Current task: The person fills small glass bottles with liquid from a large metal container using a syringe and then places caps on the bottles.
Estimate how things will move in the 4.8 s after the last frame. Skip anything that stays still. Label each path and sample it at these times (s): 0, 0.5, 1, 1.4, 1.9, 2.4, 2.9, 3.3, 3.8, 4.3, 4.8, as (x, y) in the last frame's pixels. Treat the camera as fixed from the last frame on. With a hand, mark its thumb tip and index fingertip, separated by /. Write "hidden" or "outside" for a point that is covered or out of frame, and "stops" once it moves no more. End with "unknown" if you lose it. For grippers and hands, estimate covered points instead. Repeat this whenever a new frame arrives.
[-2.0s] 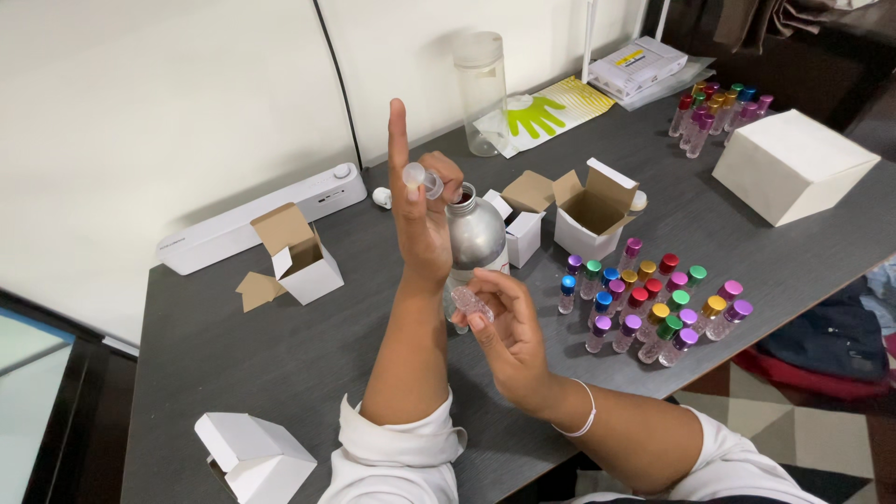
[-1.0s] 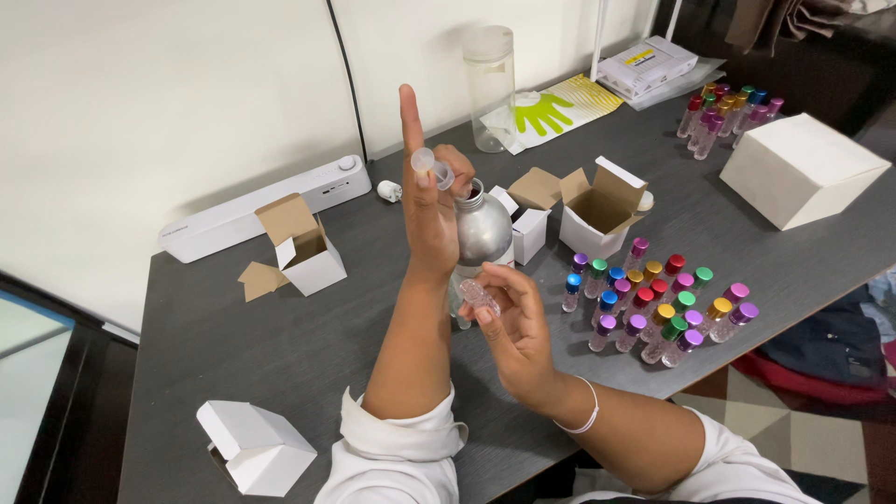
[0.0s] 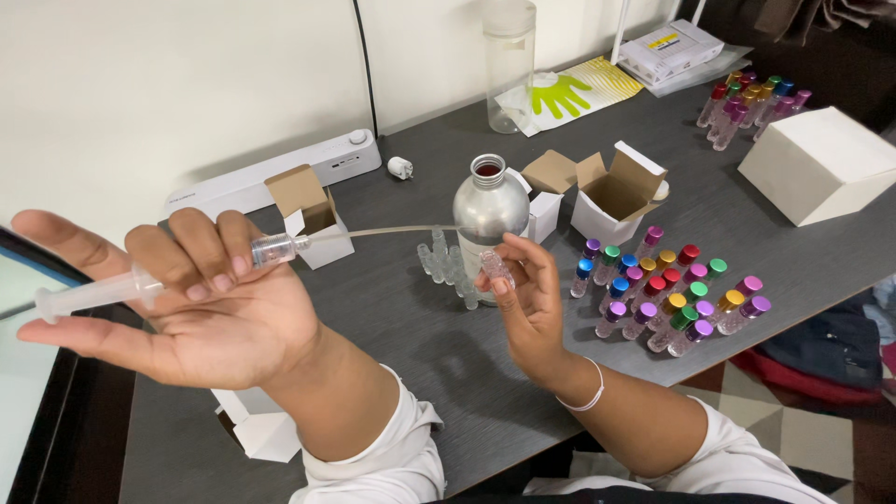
clear plastic syringe with tube: (189, 273) (208, 269) (232, 268) (243, 270) (251, 267) (292, 226) (344, 201) (427, 200) (518, 209) (498, 136) (488, 141)
small clear glass bottle: (496, 270) (499, 271) (500, 270) (501, 270) (501, 270) (499, 270) (495, 273) (504, 281) (581, 305) (570, 315) (558, 330)
left hand: (53, 346)/(30, 217) (67, 326)/(80, 201) (97, 314)/(118, 192) (112, 300)/(91, 191) (140, 275)/(96, 190) (220, 255)/(220, 194) (290, 216)/(307, 156) (412, 210)/(424, 144) (507, 197)/(506, 157) (485, 100)/(509, 88) (485, 138)/(511, 114)
right hand: (500, 281)/(509, 241) (502, 281)/(512, 242) (503, 282)/(513, 242) (504, 280)/(513, 242) (504, 281)/(514, 242) (503, 282)/(515, 240) (500, 285)/(510, 245) (510, 294)/(517, 251) (590, 318)/(584, 279) (571, 323)/(572, 293) (565, 337)/(563, 305)

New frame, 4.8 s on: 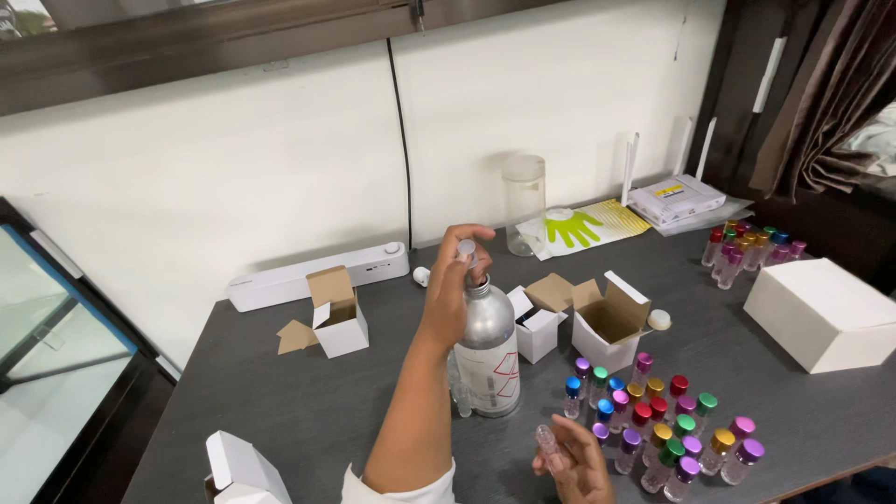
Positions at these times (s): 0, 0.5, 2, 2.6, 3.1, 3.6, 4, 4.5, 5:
clear plastic syringe with tube: (470, 259) (470, 257) (316, 311) (177, 392) (242, 360) (268, 351) (274, 351) (282, 353) (266, 351)
small clear glass bottle: (549, 445) (554, 443) (548, 440) (498, 339) (484, 363) stops
left hand: (467, 256)/(490, 241) (464, 247)/(466, 207) (254, 339)/(295, 273) (70, 452)/(90, 365) (136, 386)/(181, 309) (172, 367)/(208, 290) (191, 356)/(212, 279) (204, 356)/(210, 282) (180, 372)/(183, 304)
right hand: (553, 454)/(556, 420) (557, 452)/(562, 418) (553, 452)/(557, 416) (501, 350)/(514, 311) (487, 375)/(501, 337) (488, 377)/(500, 339) stops

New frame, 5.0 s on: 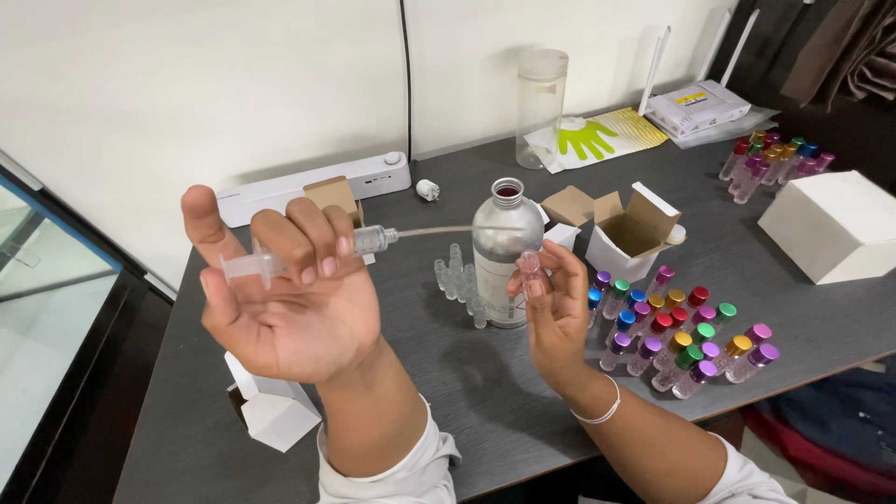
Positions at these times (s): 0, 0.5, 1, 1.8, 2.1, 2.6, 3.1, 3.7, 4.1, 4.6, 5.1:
clear plastic syringe with tube: (308, 253) (383, 198) (480, 159) (495, 163) (497, 163) (497, 166) (505, 192) (502, 200) stops
small clear glass bottle: (531, 270) (531, 270) (531, 273) (531, 273) (529, 273) (529, 274) (534, 272) (540, 273) (538, 342) (516, 342) (512, 336)
left hand: (212, 276)/(204, 195) (358, 219)/(354, 153) (481, 171)/(483, 133) (491, 177)/(489, 137) (493, 177)/(494, 142) (496, 184)/(490, 143) (482, 204)/(506, 173) (502, 283)/(532, 256) (547, 357)/(548, 324) (533, 353)/(526, 327) (525, 350)/(516, 330)
right hand: (535, 284)/(544, 249) (534, 286)/(547, 249) (536, 289)/(548, 252) (535, 290)/(547, 254) (533, 290)/(545, 254) (534, 288)/(545, 254) (538, 288)/(550, 254) (536, 289)/(577, 245) (534, 348)/(570, 308) (545, 413)/(559, 367) (604, 456)/(574, 455)

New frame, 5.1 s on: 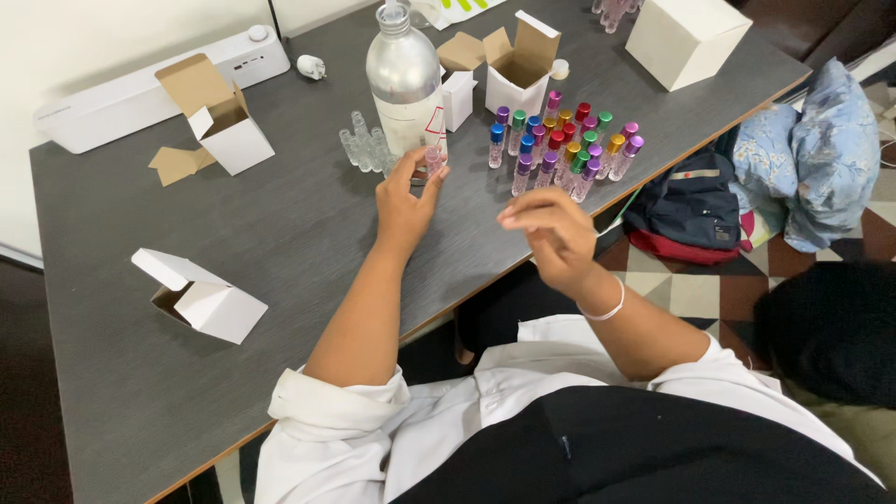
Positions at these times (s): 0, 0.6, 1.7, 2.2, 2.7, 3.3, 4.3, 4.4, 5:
small clear glass bottle: (434, 160) (444, 165) (447, 169) (443, 169) (431, 163) (430, 176) (398, 170) stops
small white roller-ball plug: hidden hidden hidden hidden (486, 38) (405, 129) (394, 148) stops
open white cardboard box with brown interior: (519, 67) (519, 67) (520, 74) (506, 79) (513, 66) stops
left hand: (448, 169)/(436, 153) (454, 174)/(445, 153) (456, 182)/(446, 161) (454, 182)/(445, 160) (439, 171)/(435, 159) (448, 179)/(441, 170) (415, 158)/(409, 151) (415, 154)/(413, 151) (402, 161)/(421, 162)
right hand: (527, 218)/(504, 223) (524, 36)/(512, 51) (520, 75)/(516, 73) (505, 76)/(496, 81) (489, 36)/(486, 37) (408, 135)/(386, 122) (392, 153)/(389, 142) (391, 153)/(388, 142) (394, 152)/(383, 126)

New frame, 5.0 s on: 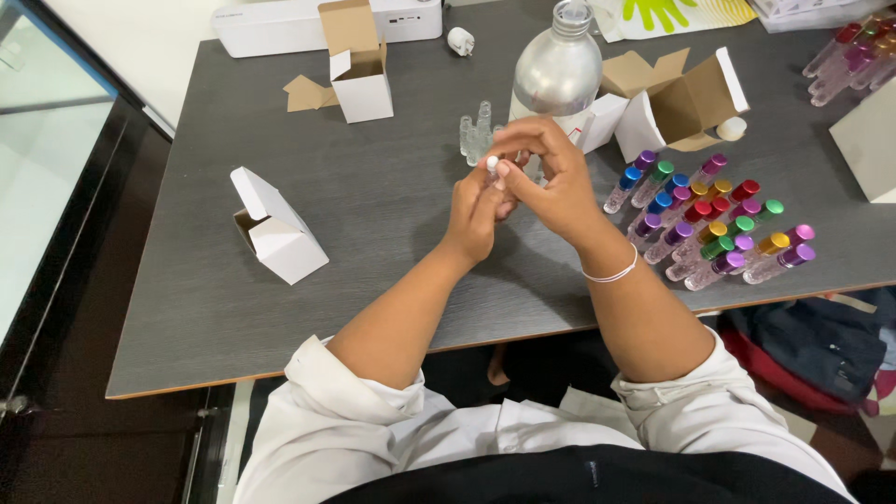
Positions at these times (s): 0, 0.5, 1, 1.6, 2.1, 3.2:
left hand: (501, 176)/(520, 183) (485, 151)/(511, 207) (484, 153)/(489, 207) (485, 151)/(485, 206) (479, 155)/(485, 206) (468, 138)/(482, 195)
right hand: (497, 165)/(496, 134) (492, 171)/(502, 111) (492, 165)/(501, 97) (491, 165)/(497, 95) (504, 158)/(500, 97) (476, 171)/(445, 166)

